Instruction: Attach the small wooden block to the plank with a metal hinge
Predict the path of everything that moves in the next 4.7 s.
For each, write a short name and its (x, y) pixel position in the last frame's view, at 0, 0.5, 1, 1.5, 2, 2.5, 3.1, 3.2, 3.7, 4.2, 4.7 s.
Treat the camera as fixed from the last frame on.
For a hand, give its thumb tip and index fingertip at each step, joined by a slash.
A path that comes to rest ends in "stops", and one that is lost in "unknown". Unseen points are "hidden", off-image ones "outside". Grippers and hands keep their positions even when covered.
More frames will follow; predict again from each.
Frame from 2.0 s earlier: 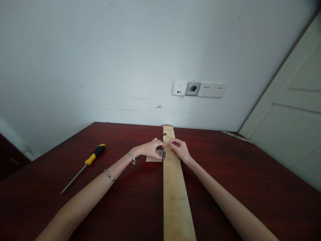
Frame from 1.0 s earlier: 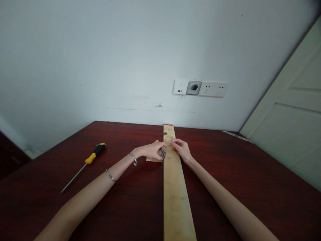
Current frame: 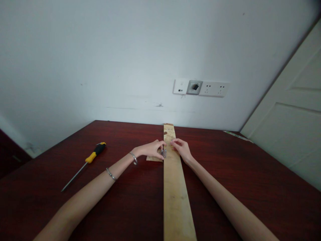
left hand: (164, 160)/(166, 149) (158, 163)/(162, 149) (157, 163)/(158, 151) stops
right hand: (170, 142)/(171, 143) (170, 142)/(171, 144) (170, 142)/(172, 144) (170, 142)/(172, 144) (170, 143)/(171, 144) (166, 151)/(167, 152) (165, 153)/(165, 153) (165, 154)/(165, 154) (165, 156)/(165, 155) stops

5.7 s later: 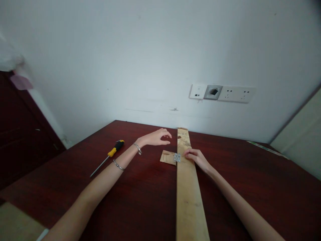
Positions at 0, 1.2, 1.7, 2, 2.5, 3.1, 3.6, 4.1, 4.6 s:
small silver screw: hidden hidden (121, 135) (148, 124) (180, 145) (182, 146) (183, 146) (180, 150) (176, 155)
left hand: (169, 144)/(170, 141) (115, 143)/(115, 143) (119, 137)/(118, 137) (146, 126)/(146, 127) (180, 148)/(179, 148) (181, 149)/(182, 150) (180, 153)/(183, 149) (171, 170)/(176, 151) (172, 167)/(174, 155)
right hand: (186, 156)/(184, 157) (185, 156)/(183, 157) (185, 156)/(182, 157) (184, 156)/(181, 157) (184, 152)/(182, 151) (183, 147)/(184, 147) (182, 147)/(183, 148) (180, 150)/(180, 151) (176, 154)/(176, 155)

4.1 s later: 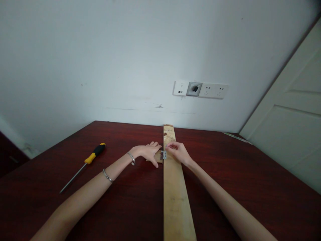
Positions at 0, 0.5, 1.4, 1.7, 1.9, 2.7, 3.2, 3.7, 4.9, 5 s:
small silver screw: (166, 148) (162, 153) (162, 155) (163, 155) (162, 155) (162, 156) hidden hidden hidden hidden
right hand: (165, 147)/(166, 148) (162, 152)/(163, 153) (162, 155)/(162, 155) (162, 156)/(162, 156) (162, 156)/(162, 156) (162, 158)/(162, 157) (170, 155)/(167, 153) (167, 152)/(165, 151) (163, 152)/(163, 152) (163, 152)/(163, 152)

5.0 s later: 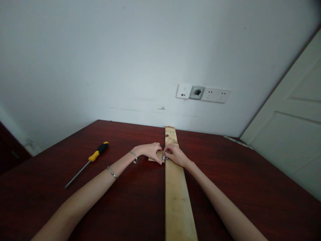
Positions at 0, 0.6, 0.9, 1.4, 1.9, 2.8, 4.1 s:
left hand: (162, 165)/(161, 154) (162, 165)/(161, 153) (162, 164)/(161, 154) (161, 164)/(161, 153) (161, 164)/(161, 153) (162, 164)/(161, 153) (159, 157)/(161, 144)
right hand: (165, 153)/(164, 153) (165, 153)/(165, 153) (165, 152)/(165, 153) (164, 151)/(164, 152) (164, 152)/(163, 152) (165, 153)/(164, 153) (175, 146)/(172, 146)

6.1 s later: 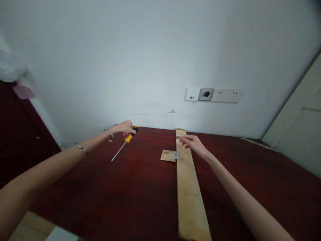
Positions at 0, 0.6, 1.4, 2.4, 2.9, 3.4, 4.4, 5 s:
yellow and black screwdriver: (128, 138) (165, 118) (175, 125) (182, 127) (181, 128) (181, 128) (179, 131) (179, 131)
left hand: (134, 133)/(130, 135) (169, 108)/(166, 107) (178, 119)/(177, 117) (172, 138)/(171, 132) (171, 166)/(174, 152) (172, 164)/(174, 154) stops
right hand: (180, 139)/(177, 139) (183, 130)/(181, 119) (177, 130)/(180, 109) (182, 125)/(188, 108) (181, 126)/(187, 110) (182, 126)/(188, 111) (180, 128)/(185, 114) (179, 129)/(184, 115)

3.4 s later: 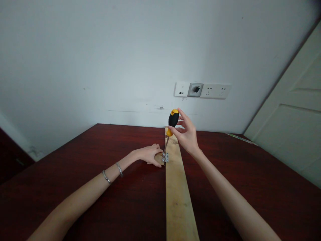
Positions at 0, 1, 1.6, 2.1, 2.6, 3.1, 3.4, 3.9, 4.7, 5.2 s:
right hand: (171, 128)/(178, 109) (169, 130)/(175, 112) (168, 131)/(173, 114) (168, 131)/(173, 114) (167, 131)/(173, 115) (167, 131)/(173, 115) (168, 130)/(175, 114) (167, 131)/(173, 115) stops

